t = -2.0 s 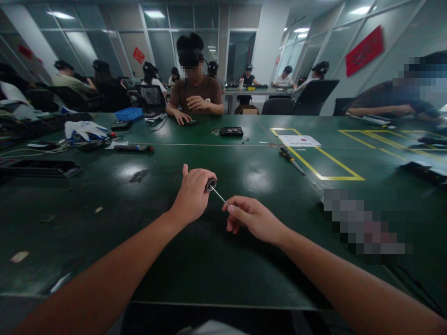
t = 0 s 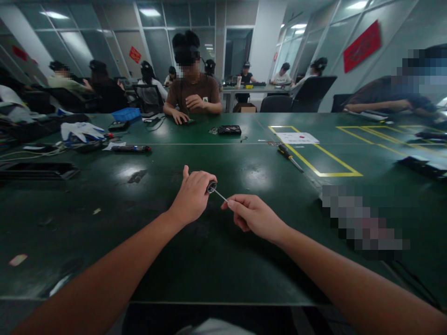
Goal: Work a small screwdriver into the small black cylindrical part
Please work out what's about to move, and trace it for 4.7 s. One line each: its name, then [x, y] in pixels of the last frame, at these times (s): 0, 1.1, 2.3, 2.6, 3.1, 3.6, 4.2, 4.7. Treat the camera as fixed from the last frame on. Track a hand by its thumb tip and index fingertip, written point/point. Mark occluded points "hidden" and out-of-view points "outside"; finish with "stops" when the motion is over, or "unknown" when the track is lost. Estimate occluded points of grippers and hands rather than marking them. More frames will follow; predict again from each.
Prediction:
small screwdriver: [229, 203] [228, 202] [227, 205] [228, 202] [229, 204] [234, 198] [244, 188] [245, 188]
left hand: [207, 187]/[214, 185] [205, 185]/[213, 183] [207, 187]/[213, 184] [205, 185]/[210, 181] [204, 184]/[212, 182] [202, 191]/[209, 189] [230, 209]/[227, 203] [212, 185]/[209, 184]
right hand: [227, 202]/[223, 211] [225, 202]/[225, 211] [226, 205]/[224, 214] [226, 204]/[225, 212] [227, 204]/[227, 212] [232, 198]/[230, 207] [241, 187]/[239, 194] [243, 187]/[239, 194]

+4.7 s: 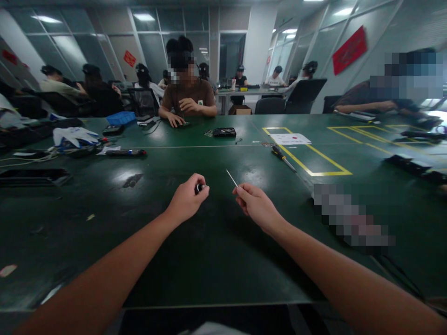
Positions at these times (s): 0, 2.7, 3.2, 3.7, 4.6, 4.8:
black cylindrical part with silver rim: hidden hidden hidden [80, 177] [218, 192] [220, 194]
right hand: [237, 188]/[234, 195] [233, 190]/[231, 198] [234, 190]/[231, 198] [238, 189]/[240, 182] [248, 185]/[247, 191] [241, 192]/[242, 195]

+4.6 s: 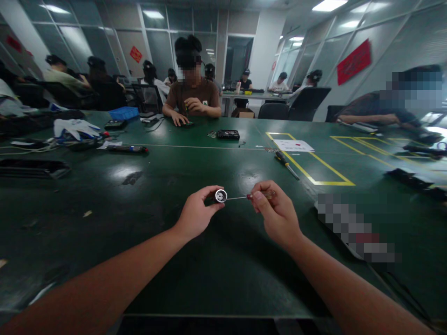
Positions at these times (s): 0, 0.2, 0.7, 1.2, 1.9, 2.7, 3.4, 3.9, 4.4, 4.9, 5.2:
small screwdriver: [250, 196] [248, 198] [245, 198] [248, 197] [240, 207] [249, 191] [247, 191] [229, 211] [238, 203] stops
black cylindrical part with silver rim: [220, 195] [222, 198] [222, 197] [221, 195] [220, 195] [222, 200] [219, 194] [215, 190] [216, 192] [214, 191] [211, 190]
left hand: [223, 205]/[224, 189] [224, 206]/[227, 191] [225, 206]/[227, 191] [223, 203]/[224, 188] [222, 204]/[224, 189] [221, 204]/[228, 194] [219, 201]/[223, 187] [216, 196]/[219, 183] [216, 197]/[220, 187] [214, 197]/[216, 187] [214, 197]/[215, 183]
right hand: [254, 191]/[251, 197] [246, 198]/[246, 200] [244, 200]/[242, 198] [251, 199]/[248, 197] [239, 214]/[234, 212] [251, 186]/[247, 189] [249, 189]/[245, 190] [227, 224]/[219, 222] [237, 209]/[232, 208] stops

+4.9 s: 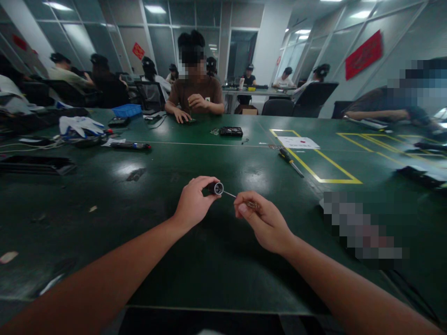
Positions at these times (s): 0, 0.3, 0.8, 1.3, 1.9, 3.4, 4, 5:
left hand: [217, 194]/[220, 184] [218, 194]/[218, 179] [217, 194]/[217, 183] [216, 193]/[218, 188] [215, 194]/[218, 191] stops
right hand: [240, 205]/[235, 205] [240, 206]/[234, 207] [243, 198]/[238, 189] [240, 198]/[237, 192] [236, 203]/[228, 206] stops

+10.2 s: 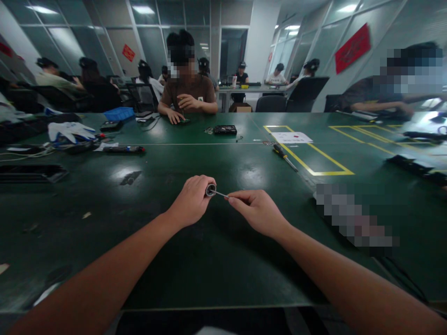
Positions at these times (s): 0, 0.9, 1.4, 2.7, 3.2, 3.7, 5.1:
black cylindrical part with silver rim: [210, 190] [210, 189] [208, 189] [210, 190] [208, 188] [212, 191] [201, 194]
left hand: [210, 192]/[214, 189] [210, 191]/[214, 189] [210, 190]/[212, 187] [211, 192]/[214, 189] [211, 191]/[213, 187] [206, 192]/[215, 191] [198, 196]/[202, 194]
right hand: [230, 199]/[223, 201] [230, 198]/[222, 199] [230, 199]/[222, 199] [230, 200]/[220, 199] [232, 199]/[222, 200] [232, 204]/[225, 206] [237, 194]/[232, 199]

